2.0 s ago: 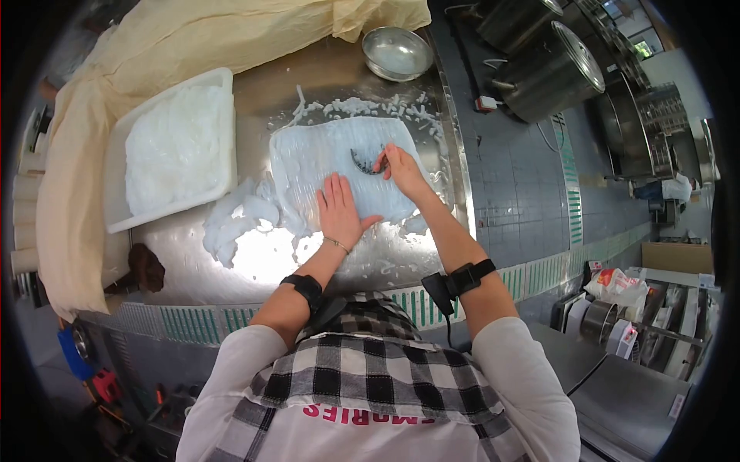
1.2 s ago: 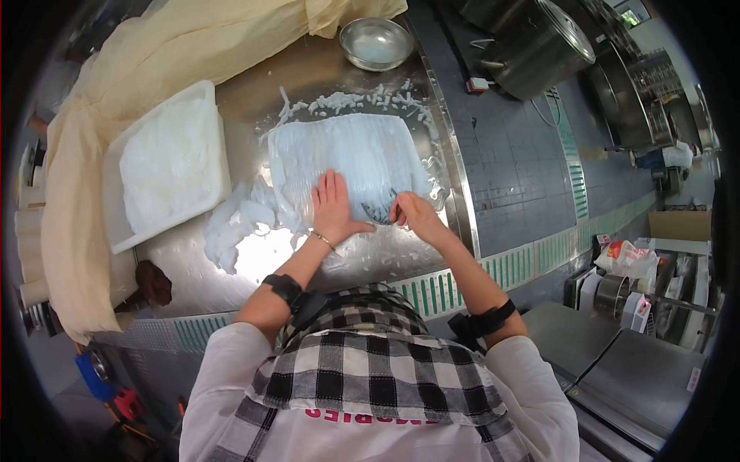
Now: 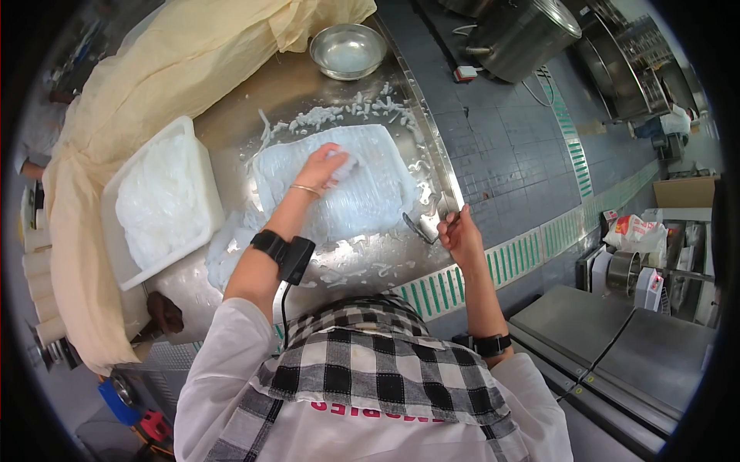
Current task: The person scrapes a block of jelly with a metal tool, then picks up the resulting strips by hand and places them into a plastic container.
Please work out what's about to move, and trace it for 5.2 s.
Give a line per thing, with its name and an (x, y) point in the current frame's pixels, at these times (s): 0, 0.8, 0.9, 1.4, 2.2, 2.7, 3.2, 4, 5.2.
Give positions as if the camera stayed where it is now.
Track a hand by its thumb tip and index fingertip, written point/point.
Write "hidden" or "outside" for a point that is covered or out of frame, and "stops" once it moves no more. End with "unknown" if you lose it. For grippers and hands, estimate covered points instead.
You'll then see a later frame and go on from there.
perforated metal scraper: (419, 230) (404, 231) (404, 227) (313, 147) (343, 234) (358, 184) (390, 213) (379, 158) (407, 192)
bunch of jelly strips: hidden hidden hidden hidden (337, 190) (332, 173) (153, 162) hidden hidden
left hand: (347, 160)/(346, 154) (124, 239)/(123, 239) (124, 247)/(115, 246) (344, 238)/(314, 202) (339, 238)/(311, 198) (336, 164)/(334, 156) (114, 151)/(130, 138) (280, 195)/(257, 191) (378, 231)/(384, 211)
right hand: (468, 205)/(452, 220) (449, 195)/(436, 211) (447, 190)/(436, 208) (318, 126)/(321, 145) (359, 219)/(360, 234) (414, 144)/(395, 169) (435, 186)/(418, 205) (405, 137)/(396, 156) (432, 190)/(428, 202)

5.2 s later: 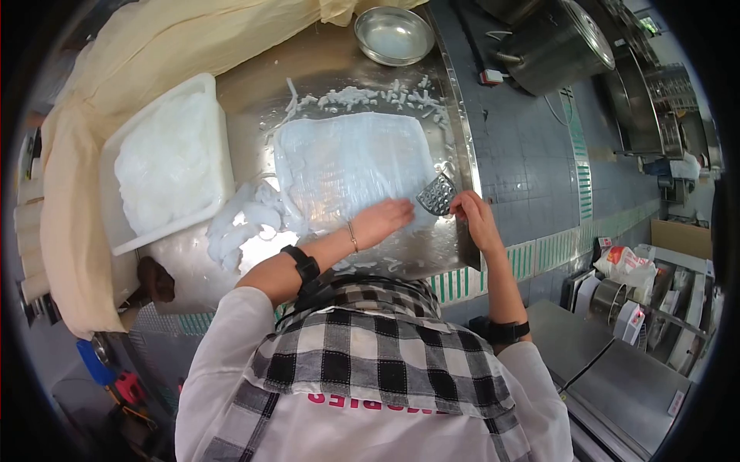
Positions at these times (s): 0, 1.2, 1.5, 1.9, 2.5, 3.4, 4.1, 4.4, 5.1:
perforated metal scraper: (437, 195) (428, 160) (409, 159) (321, 174) (353, 195) (395, 203) (421, 180) (422, 187) (309, 155)
translucent jelly block: (353, 171) (360, 164) (353, 144) (351, 144) (348, 147) (350, 157) (350, 157) (350, 157) (358, 151)
bunch of jelly strips: hidden hidden hidden hidden (319, 176) (319, 176) (210, 173) (145, 156) hidden
left hand: (397, 227)/(407, 208) (302, 155)/(291, 152) (288, 114)/(281, 109) (285, 170)/(276, 167) (287, 165)/(274, 158) (384, 219)/(372, 171) (183, 166)/(189, 155) (137, 145)/(133, 146) (293, 165)/(273, 169)
right hand: (463, 198)/(456, 208) (460, 146)/(447, 159) (442, 148)/(430, 161) (330, 167)/(336, 175) (374, 194)/(377, 198) (399, 164)/(412, 187) (430, 122)/(434, 152) (429, 132)/(432, 160) (314, 142)/(322, 152)

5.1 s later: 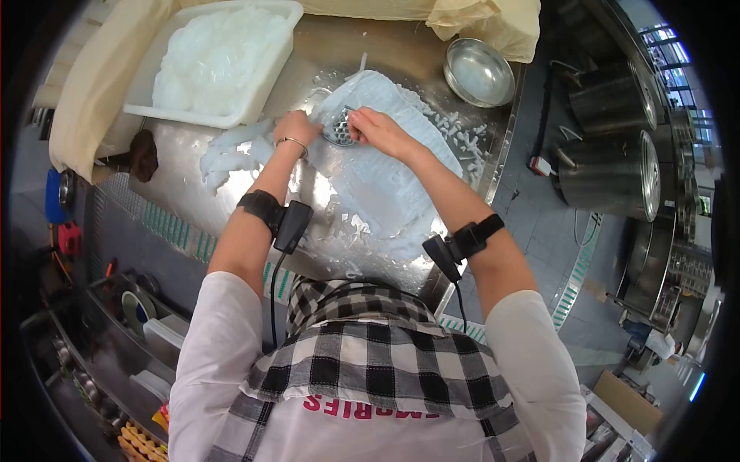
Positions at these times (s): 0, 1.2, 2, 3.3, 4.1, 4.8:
perforated metal scraper: (340, 127) (378, 165) (408, 194) (439, 216) (441, 217) (400, 118)
translucent jelly block: (385, 150) (389, 154) (400, 156) (396, 160) stops
bunch of jelly strips: hidden hidden (380, 169) (357, 147) hidden hidden
left hand: (321, 130)/(302, 122) (330, 124)/(321, 116) (351, 119)/(340, 117) (344, 122)/(358, 123) outside (334, 101)/(324, 96)
right hand: (351, 118)/(353, 132) (398, 170)/(396, 176) (430, 212)/(427, 213) (462, 156)/(457, 182) (459, 171)/(456, 198) (413, 87)/(409, 99)

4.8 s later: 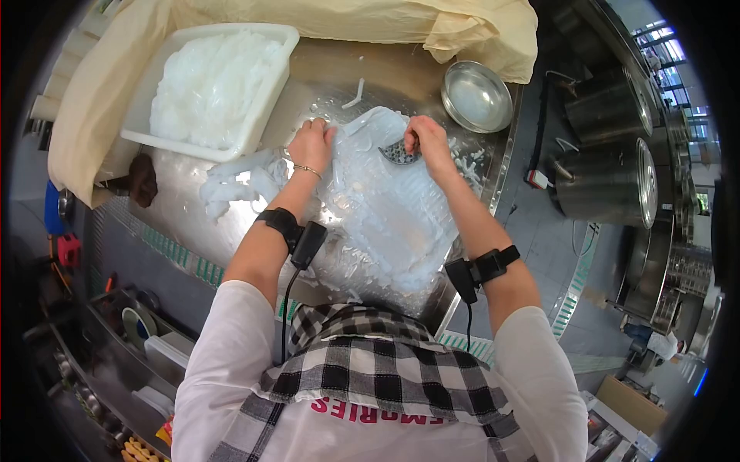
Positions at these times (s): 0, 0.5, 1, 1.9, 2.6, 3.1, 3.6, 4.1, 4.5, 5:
perforated metal scraper: (399, 150) (358, 143) (364, 151) (431, 222) (441, 212) (464, 248) (437, 270) (409, 263) (415, 250) (393, 252)
bunch of jelly strips: hidden hidden hidden (400, 194) (394, 187) (346, 149) (207, 54) (197, 49) hidden hidden
left hand: (333, 131)/(323, 126) (326, 149)/(319, 148) (338, 146)/(330, 146) (343, 142)/(334, 146) (416, 211)/(428, 188) (339, 129)/(352, 129) (199, 32)/(222, 25) (178, 48)/(197, 31) (242, 27)/(244, 3) (347, 162)/(338, 157)
right hand: (412, 118)/(408, 131) (375, 135)/(374, 149) (381, 148)/(378, 159) (456, 233)/(448, 241) (467, 167)/(463, 185) (502, 214)/(493, 230) (482, 247)/(471, 260) (455, 236)/(444, 251) (447, 234)/(435, 247) (419, 250)/(403, 258)

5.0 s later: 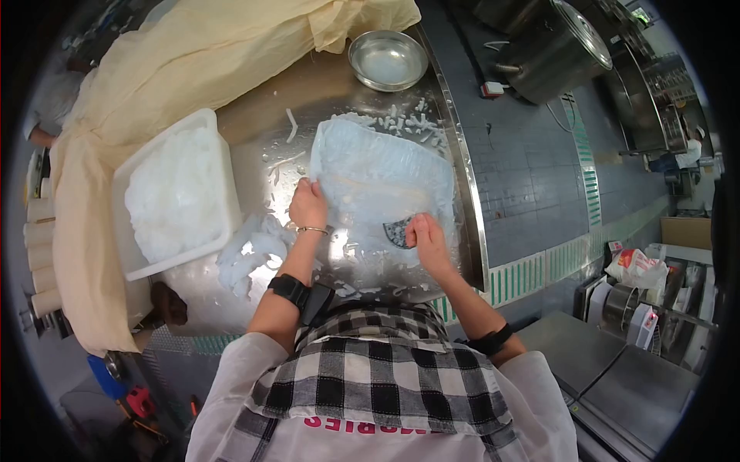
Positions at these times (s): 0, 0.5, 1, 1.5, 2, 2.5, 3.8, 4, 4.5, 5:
perforated metal scraper: (399, 232) (362, 187) (323, 124) (333, 136) (334, 137) (343, 137) (372, 196) (382, 213) (390, 225) (385, 169)
translucent jelly block: (380, 185) (339, 185) (338, 184) (334, 184) (334, 184) (334, 184) (343, 190) (336, 185) stops
left hand: (318, 184)/(309, 185) (303, 133)/(293, 127) (305, 131)/(298, 122) (313, 142)/(303, 124) (370, 221)/(331, 173) (319, 136)/(316, 124) (335, 121)/(334, 112) (334, 119)/(332, 114) (344, 131)/(349, 111) (365, 166)/(378, 160)
right hand: (418, 217)/(411, 232) (375, 162)/(372, 179) (323, 98)/(325, 113) (341, 124)/(341, 138) (345, 125)/(343, 142) (354, 128)/(353, 140) (388, 200)/(384, 209) (400, 222)/(395, 230) (410, 204)/(408, 222) (419, 132)/(416, 137)

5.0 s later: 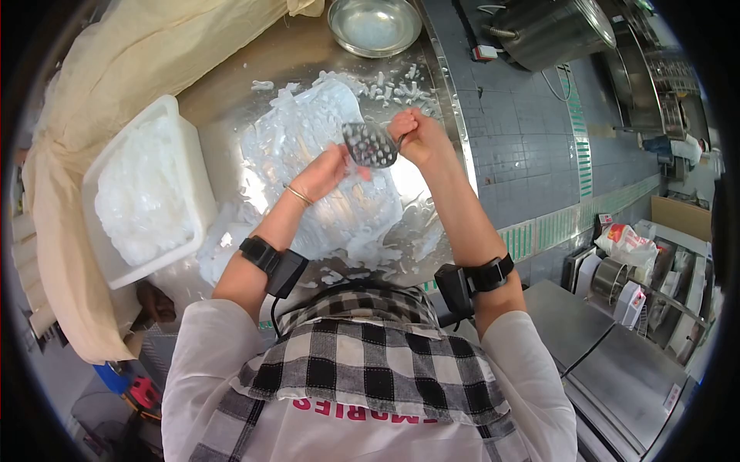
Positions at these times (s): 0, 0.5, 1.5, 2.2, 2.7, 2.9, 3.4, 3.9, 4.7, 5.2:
perforated metal scraper: (371, 144) (422, 207) (424, 218) (420, 206) (423, 133) (414, 116) stops
bunch of jelly strips: (330, 136) (330, 136) (301, 116) hidden hidden hidden hidden hidden hidden hidden
pile of jelly scraps: (224, 240) (224, 240) (224, 240) (224, 240) (234, 245) (241, 229) (246, 232) (247, 226) (241, 234) (249, 216)
left hand: (348, 146)/(363, 138) (380, 185)/(381, 161) (316, 111)/(309, 102) (99, 172)/(100, 171) (246, 249)/(226, 224) (237, 257)/(207, 237) (236, 247)/(227, 240) (228, 222)/(218, 213) (217, 261)/(199, 255) (230, 225)/(225, 210)
right hand: (412, 105)/(408, 112) (469, 177)/(462, 184) (472, 193)/(464, 199) (467, 180)/(458, 189) (421, 148)/(422, 151) (409, 159)/(417, 145) (383, 198)/(388, 182) (336, 211)/(336, 190) (364, 239)/(367, 240) (394, 218)/(393, 221)

